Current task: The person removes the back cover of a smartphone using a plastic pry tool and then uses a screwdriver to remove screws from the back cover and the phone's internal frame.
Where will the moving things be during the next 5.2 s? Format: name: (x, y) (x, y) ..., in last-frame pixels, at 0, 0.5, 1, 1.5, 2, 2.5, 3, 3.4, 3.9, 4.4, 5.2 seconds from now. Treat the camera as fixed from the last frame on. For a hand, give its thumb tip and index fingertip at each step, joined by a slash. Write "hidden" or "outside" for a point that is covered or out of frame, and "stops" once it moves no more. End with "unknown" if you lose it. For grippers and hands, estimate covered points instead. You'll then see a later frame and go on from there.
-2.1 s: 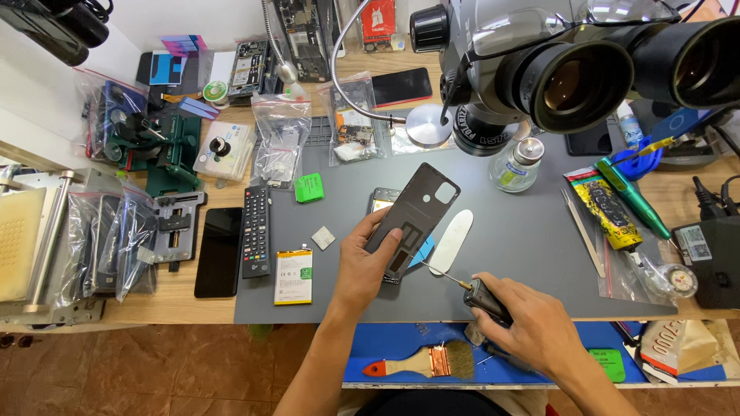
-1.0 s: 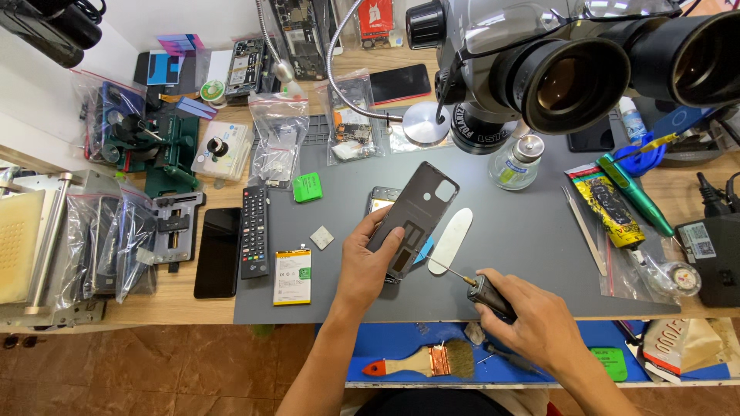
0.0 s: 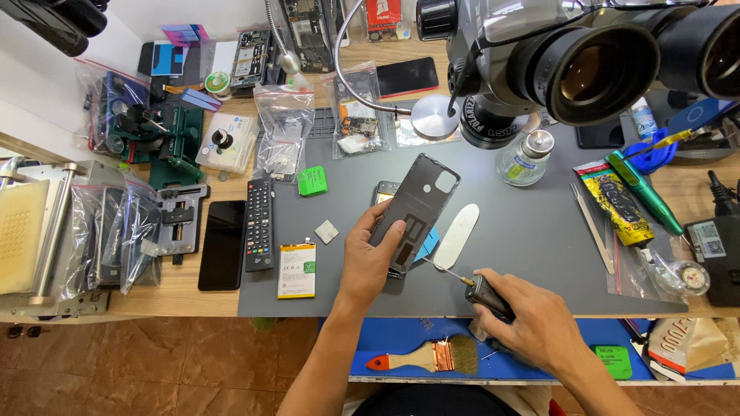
gray phone back cover: (414, 213) (402, 204) (377, 203) (348, 215) (352, 212) (354, 213) (358, 212) (358, 211) (357, 211) (356, 210) (347, 210)
black electric screwdriver tool: (488, 297) (476, 303) (470, 298) (478, 284) (475, 282) (474, 288) (472, 290) (468, 292) (464, 296) (461, 299) (457, 296)
left hand: (400, 223)/(397, 202) (390, 217)/(384, 197) (366, 221)/(363, 205) (361, 231)/(354, 215) (364, 232)/(360, 211) (366, 231)/(360, 209) (368, 230)/(363, 208) (370, 230)/(365, 212) (369, 229)/(363, 212) (369, 229)/(361, 206) (359, 229)/(338, 218)
right hand: (480, 309)/(478, 276) (470, 315)/(466, 283) (464, 310)/(459, 278) (469, 296)/(468, 265) (469, 295)/(465, 263) (466, 299)/(462, 267) (465, 302)/(460, 269) (462, 302)/(458, 270) (458, 308)/(453, 274) (455, 311)/(450, 275) (450, 308)/(447, 273)

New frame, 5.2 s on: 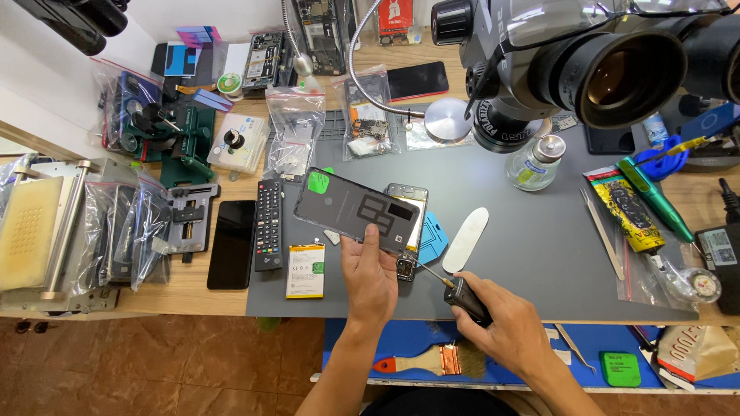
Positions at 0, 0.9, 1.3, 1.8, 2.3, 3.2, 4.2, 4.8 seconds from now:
gray phone back cover: (357, 211) (373, 217) (404, 223) (401, 220) (413, 225) (410, 222) (416, 229) (410, 217)
black electric screwdriver tool: (466, 299) (481, 295) (505, 291) (515, 294) (510, 295) (496, 296) (499, 292) (496, 289)
left hand: (370, 230)/(347, 219) (370, 235)/(363, 245) (368, 236)/(377, 222) (387, 235)/(376, 223) (402, 246)/(383, 247) (399, 241)/(388, 241) (384, 233)/(392, 222) (392, 240)/(378, 230)
right hand: (459, 311)/(456, 276) (472, 305)/(470, 274) (494, 299)/(495, 267) (504, 302)/(506, 270) (500, 306)/(500, 274) (487, 308)/(484, 274) (491, 304)/(489, 269) (487, 301)/(487, 265)

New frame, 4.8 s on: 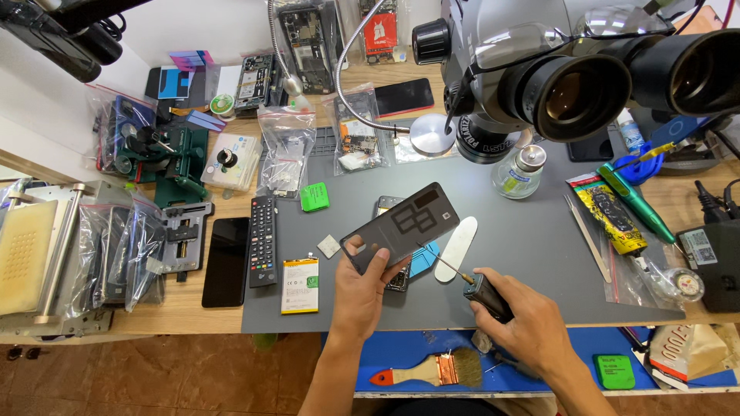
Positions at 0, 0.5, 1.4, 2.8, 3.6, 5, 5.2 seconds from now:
gray phone back cover: (400, 228) (403, 228) (407, 227) (380, 213) (336, 232) (344, 227) (345, 227)
black electric screwdriver tool: (487, 296) (476, 301) (462, 308) (457, 310) stops
left hand: (383, 251)/(369, 242) (385, 251)/(378, 242) (385, 248)/(383, 234) (361, 246)/(357, 231) (356, 252)/(356, 230) (363, 245)/(361, 219) (365, 245)/(364, 220)
right hand: (478, 308)/(476, 273) (470, 315)/(464, 278) (455, 320)/(451, 286) (450, 323)/(446, 286) stops

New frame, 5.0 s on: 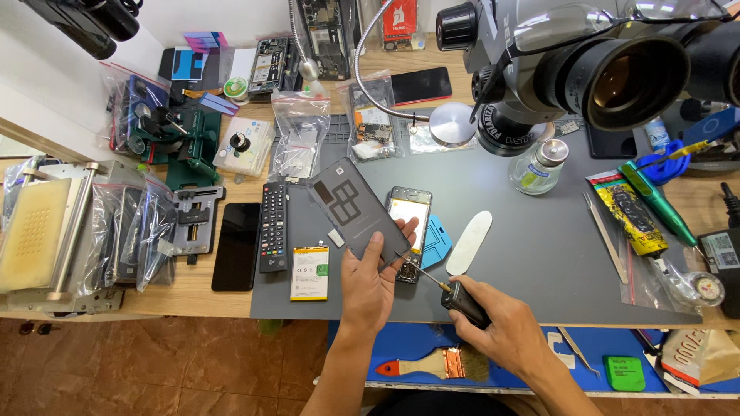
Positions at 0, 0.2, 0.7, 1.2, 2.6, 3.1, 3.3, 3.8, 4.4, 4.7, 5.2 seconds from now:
black electric screwdriver tool: (464, 303) (465, 301) (463, 304) (460, 306) (463, 305) (456, 314) (460, 305) (450, 314) (439, 326) (437, 328) (447, 333)
left hand: (377, 234)/(375, 208) (379, 235)/(378, 209) (380, 235)/(381, 209) (378, 235)/(378, 209) (384, 231)/(399, 215) (377, 233)/(388, 214) (365, 235)/(379, 213) (341, 240)/(381, 219) (327, 237)/(386, 223) (331, 238)/(398, 227) (339, 242)/(383, 216)
right hand: (457, 316)/(452, 279) (458, 314)/(454, 278) (456, 317)/(452, 281) (453, 319)/(448, 282) (455, 317)/(451, 281) (447, 327)/(441, 290) (452, 316)/(447, 283) (443, 327)/(439, 292) (432, 339)/(425, 303) (429, 341)/(425, 306) (438, 346)/(439, 307)

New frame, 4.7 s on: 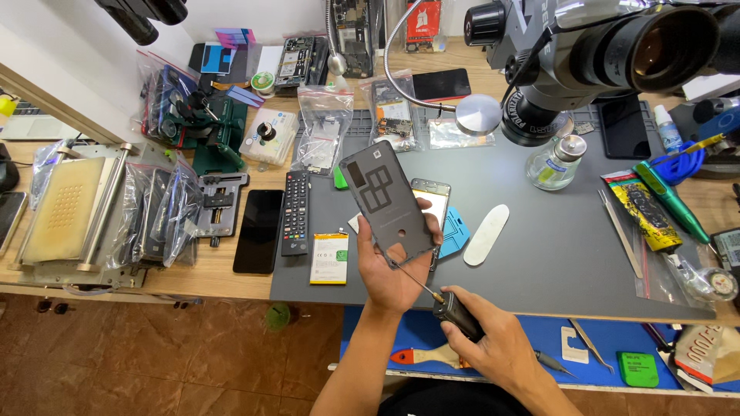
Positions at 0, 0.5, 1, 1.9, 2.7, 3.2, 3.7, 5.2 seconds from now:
gray phone back cover: (386, 203) (385, 208) (406, 224) (400, 227) (423, 226) (413, 222) (441, 285) (385, 225)
black electric screwdriver tool: (456, 313) (465, 319) (461, 332) (445, 311) (458, 303) (477, 317) (518, 276) (503, 303)
left hand: (360, 215)/(425, 207) (366, 222)/(409, 198) (384, 239)/(434, 222) (362, 231)/(423, 223) (391, 225)/(456, 226) (375, 219)/(443, 218) (438, 285)/(438, 286) (403, 225)/(412, 205)
right hand: (448, 326)/(443, 292) (456, 331)/(457, 293) (453, 344)/(449, 307) (433, 320)/(441, 288) (448, 312)/(453, 278) (471, 328)/(464, 294) (493, 274)/(507, 257) (490, 310)/(491, 276)

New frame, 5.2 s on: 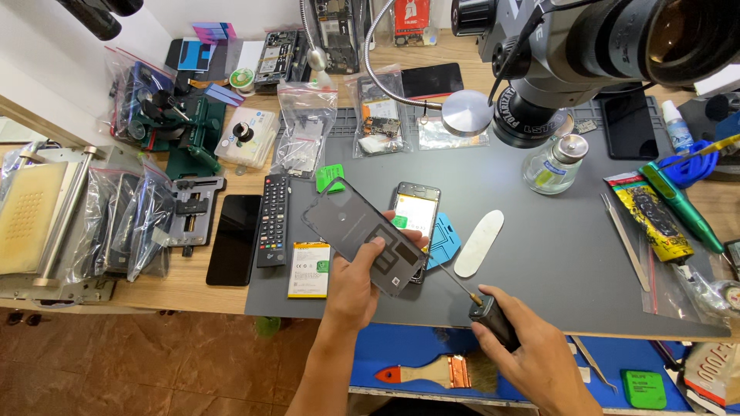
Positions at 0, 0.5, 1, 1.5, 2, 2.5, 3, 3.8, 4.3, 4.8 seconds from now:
gray phone back cover: (364, 236) (417, 220) (490, 220) stops
black electric screwdriver tool: (493, 320) (543, 306) (561, 315) (559, 313) (525, 291) (521, 277) (531, 271) (521, 278) stops
opened smartphone with exposed battery: (413, 225) (413, 225) (413, 225) (419, 228) (415, 240) (413, 242) (416, 239) (418, 239) stops
left hand: (381, 237)/(392, 215) (424, 230)/(404, 206) (429, 217)/(402, 189) (429, 215)/(400, 201) (429, 222)/(434, 198) (429, 227)/(433, 193) (429, 227)/(427, 189) (433, 230)/(432, 188) stops
right hand: (479, 329)/(481, 290) (530, 308)/(536, 277) (552, 310)/(551, 288) (550, 311)/(549, 289) (511, 299)/(516, 268) (507, 285)/(514, 255) (516, 275)/(525, 252) (506, 287)/(513, 258) stops

